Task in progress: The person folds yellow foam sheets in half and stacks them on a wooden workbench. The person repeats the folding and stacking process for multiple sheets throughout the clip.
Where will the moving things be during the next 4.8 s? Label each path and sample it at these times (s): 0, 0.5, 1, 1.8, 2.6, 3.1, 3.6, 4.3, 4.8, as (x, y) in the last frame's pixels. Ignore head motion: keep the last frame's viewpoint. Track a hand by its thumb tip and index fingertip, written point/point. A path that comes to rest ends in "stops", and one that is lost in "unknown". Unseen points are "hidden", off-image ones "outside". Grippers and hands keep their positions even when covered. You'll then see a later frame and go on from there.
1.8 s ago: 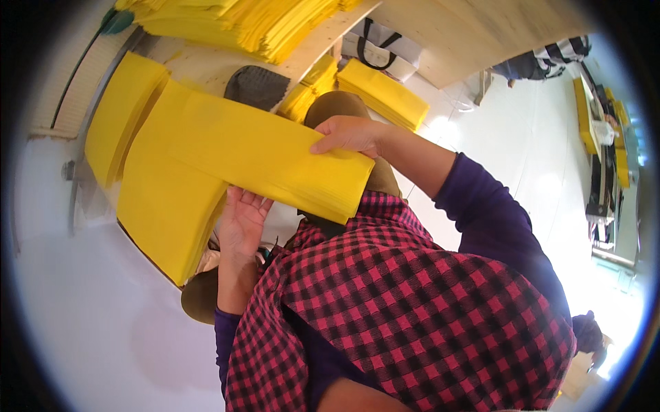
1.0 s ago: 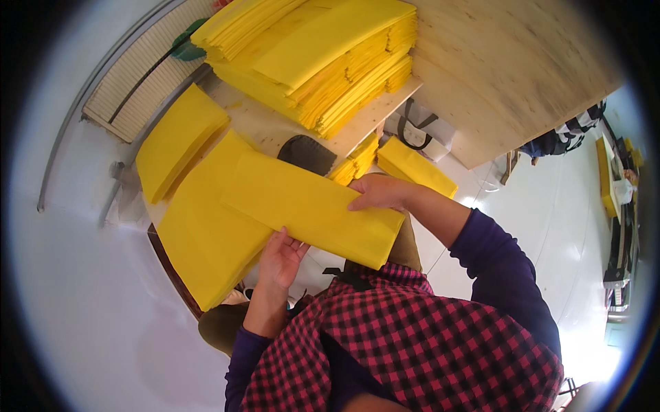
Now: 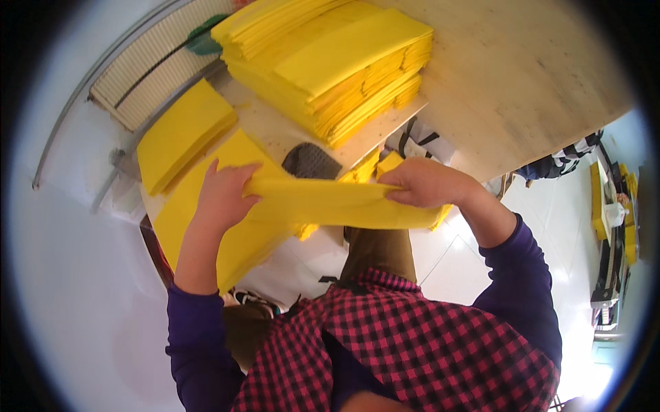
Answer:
bundle of narrow yellow sheets: (335, 203) (321, 147) outside (346, 50) (348, 50) (348, 48) (337, 55) (328, 58) (328, 58)
left hand: (254, 192)/(254, 172) (207, 176)/(209, 163) (210, 24)/(215, 4) (289, 89)/(309, 72) (268, 54)/(273, 48) (273, 45)/(279, 42) (288, 62)/(282, 56) (165, 273)/(159, 263) (165, 296)/(163, 285)
right hand: (392, 198)/(389, 191) (424, 123)/(409, 112) outside (409, 38)/(395, 30) (424, 26)/(414, 12) (396, 8)/(393, 5) (377, 17)/(382, 10) (323, 174)/(319, 162) (317, 163)/(317, 158)

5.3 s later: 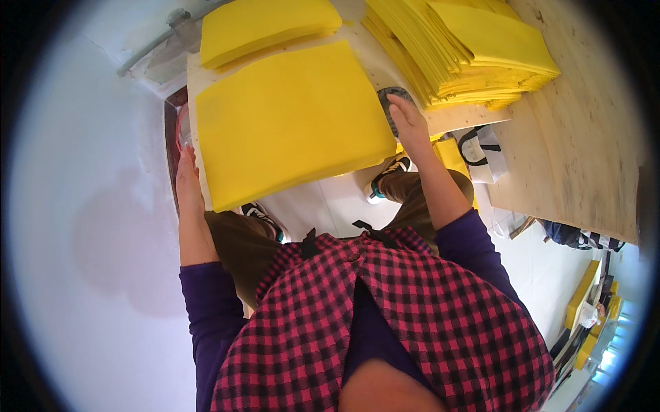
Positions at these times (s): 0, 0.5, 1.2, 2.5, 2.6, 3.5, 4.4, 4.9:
left hand: (183, 152)/(189, 146) (210, 149)/(205, 139) (208, 149)/(203, 142) (215, 133)/(215, 129) (215, 121)/(215, 119) (219, 138)/(220, 134) (216, 146)/(217, 141) (219, 140)/(221, 135)
right hand: (391, 106)/(391, 96) (362, 83)/(365, 76) (370, 80)/(368, 81) (351, 94)/(350, 88) (345, 85)/(345, 80) (352, 99)/(351, 93) (357, 107)/(356, 99) (349, 102)/(350, 97)

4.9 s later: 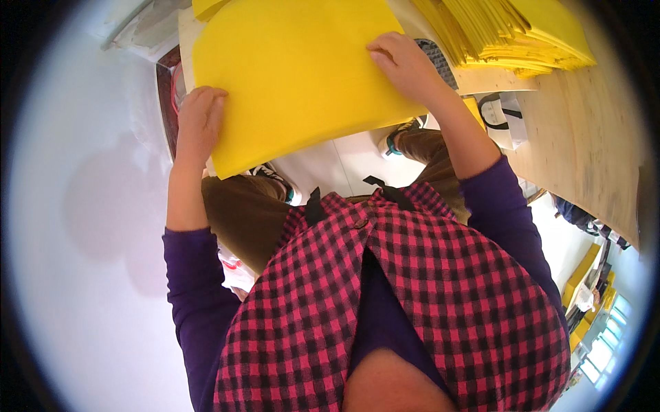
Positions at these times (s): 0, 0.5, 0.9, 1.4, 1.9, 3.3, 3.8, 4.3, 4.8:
left hand: (219, 98)/(222, 92) (216, 105)/(217, 92) (235, 127)/(228, 104) (234, 129)/(229, 106) (234, 128)/(229, 108) (232, 122)/(229, 98) (246, 105)/(247, 80) (189, 148)/(188, 129) (190, 127)/(197, 111)
right hand: (375, 51)/(375, 46) (385, 52)/(384, 42) (429, 69)/(427, 57) (415, 60)/(415, 56) (412, 59)/(413, 61) (434, 71)/(431, 72) (414, 69)/(422, 69) (416, 73)/(422, 71) (434, 61)/(411, 56)

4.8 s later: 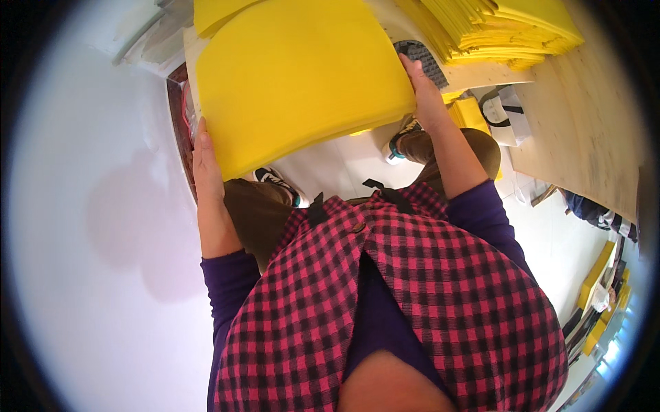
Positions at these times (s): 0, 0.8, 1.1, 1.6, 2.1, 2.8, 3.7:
stack of wide yellow sheets: (299, 78) (306, 67) stops
left hand: (195, 135)/(202, 121) (216, 119)/(212, 100) (299, 76)/(303, 55) (357, 75)/(358, 53) (355, 76)/(357, 54) (356, 75)/(358, 55) (362, 84)/(359, 57)
right hand: (418, 59)/(398, 57) (433, 69)/(416, 63) (427, 82)/(421, 82) (415, 86)/(417, 74) (424, 81)/(422, 77) (398, 85)/(393, 85) (399, 79)/(400, 71)

